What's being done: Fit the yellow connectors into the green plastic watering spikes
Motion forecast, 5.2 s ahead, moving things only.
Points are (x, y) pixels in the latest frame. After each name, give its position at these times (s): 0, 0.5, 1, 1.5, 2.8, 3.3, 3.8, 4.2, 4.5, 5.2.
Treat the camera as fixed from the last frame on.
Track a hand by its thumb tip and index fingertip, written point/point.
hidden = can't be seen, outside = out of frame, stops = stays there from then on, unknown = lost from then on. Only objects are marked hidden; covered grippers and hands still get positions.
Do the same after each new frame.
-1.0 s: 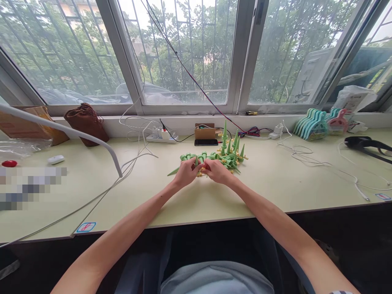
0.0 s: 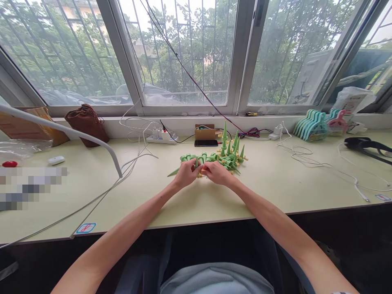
green plastic watering spike: (197, 163) (198, 164) (198, 164) (199, 164) (199, 174) (198, 172) (220, 153) (220, 154) (219, 155) (219, 160)
small yellow connector: (202, 167) (203, 167) (203, 168) (204, 164) (200, 164) (197, 164) (220, 138) (219, 140) (218, 141) (218, 146)
left hand: (202, 166)/(199, 169) (203, 167)/(200, 170) (204, 168)/(200, 171) (205, 164)/(203, 167) (197, 158)/(201, 168) (192, 155)/(199, 166) (194, 157)/(200, 166) (197, 158)/(202, 168) (199, 159)/(202, 169) (204, 165)/(201, 173)
right hand: (202, 172)/(206, 174) (202, 173)/(206, 174) (202, 173)/(205, 176) (199, 171)/(207, 172) (199, 168)/(203, 173) (197, 167)/(200, 172) (220, 136)/(228, 146) (218, 138)/(227, 147) (215, 141)/(225, 149) (215, 146)/(225, 153)

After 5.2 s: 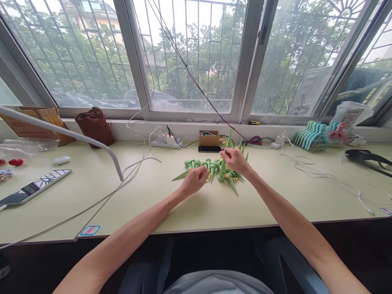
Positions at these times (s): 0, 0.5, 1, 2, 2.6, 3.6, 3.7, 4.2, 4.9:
green plastic watering spike: (223, 166) (222, 166) (226, 168) (235, 173) (235, 173) (237, 188) (237, 188) (246, 175) (254, 181)
left hand: (209, 171)/(205, 178) (207, 171)/(205, 177) (196, 164)/(196, 167) (197, 168)/(200, 161) (197, 167)/(201, 163) (198, 165)/(203, 165) (199, 166)/(205, 166) stops
right hand: (220, 152)/(230, 159) (219, 154)/(223, 157) (204, 167)/(204, 171) (204, 179)/(202, 180) (203, 180)/(202, 183) (238, 191)/(238, 188) (237, 191)/(239, 188) (235, 168)/(237, 168) (242, 162)/(243, 162)

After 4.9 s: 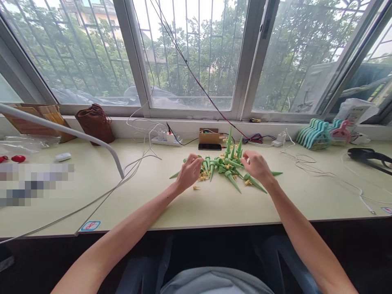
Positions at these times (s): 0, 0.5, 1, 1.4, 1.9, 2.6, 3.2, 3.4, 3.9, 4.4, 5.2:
green plastic watering spike: (200, 161) (200, 161) (200, 161) (200, 161) (199, 160) (196, 159) (191, 156) (190, 157) (192, 158) (197, 167) (200, 173)
green plastic watering spike: (273, 174) (263, 177) (254, 170) (251, 171) (248, 171) hidden hidden hidden hidden hidden hidden
small yellow connector: (196, 188) (196, 188) (196, 188) (196, 188) (196, 188) (196, 188) (194, 188) (197, 185) (202, 175) (208, 166) hidden
left hand: (201, 163)/(205, 163) (201, 163)/(204, 163) (201, 163)/(204, 163) (201, 163)/(204, 163) (201, 162)/(204, 162) (197, 160)/(199, 157) (194, 156)/(195, 152) (194, 155)/(195, 152) (194, 156)/(196, 154) (198, 159)/(200, 158) (203, 163)/(202, 163)
right hand: (242, 160)/(243, 160) (258, 169)/(260, 170) (246, 167)/(248, 169) (261, 170)/(257, 166) (252, 172)/(252, 172) (219, 169)/(221, 173) (194, 189)/(195, 186) (198, 184)/(198, 187) (204, 176)/(203, 178) (208, 168)/(204, 165) (203, 174)/(204, 176)

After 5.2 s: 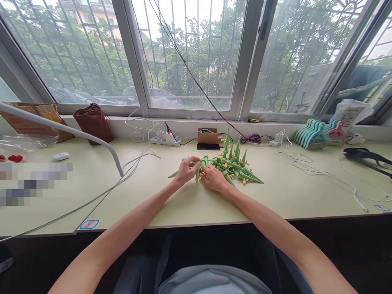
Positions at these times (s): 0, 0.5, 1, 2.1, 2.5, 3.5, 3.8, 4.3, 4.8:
right hand: (201, 174)/(203, 175) (203, 174)/(202, 172) (204, 174)/(203, 173) (207, 162)/(206, 161) (207, 161)/(206, 162) (207, 161)/(209, 163) stops

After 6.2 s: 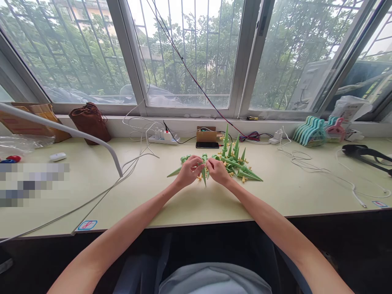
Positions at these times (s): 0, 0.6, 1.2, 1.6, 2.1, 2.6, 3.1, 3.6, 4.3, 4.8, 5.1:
green plastic watering spike: (204, 174) (204, 174) (203, 161) (203, 159) (201, 161) (206, 168) (203, 159) (204, 164) stops
left hand: (207, 166)/(204, 167) (208, 170)/(206, 168) (207, 165)/(200, 159) (204, 160)/(199, 158) (200, 155)/(201, 172) (206, 163)/(202, 174) (209, 168)/(202, 173) (208, 168)/(205, 169) (206, 165)/(204, 164) (205, 162)/(200, 160) (203, 158)/(200, 160)

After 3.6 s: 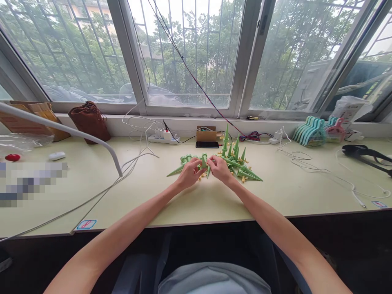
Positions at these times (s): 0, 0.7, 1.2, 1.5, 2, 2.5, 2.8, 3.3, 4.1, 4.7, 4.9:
green plastic watering spike: (203, 163) (202, 163) (203, 162) (203, 164) (205, 166) (206, 171) (206, 171) (206, 172) (205, 172) (204, 162) (203, 162)
left hand: (207, 168)/(205, 169) (205, 164)/(204, 164) (205, 162)/(200, 160) (202, 158)/(200, 160) (205, 162)/(200, 159) (205, 164)/(201, 160) (206, 165)/(202, 160) (207, 166)/(203, 161) (207, 164)/(203, 162) (200, 155)/(199, 164) (198, 154)/(199, 173)

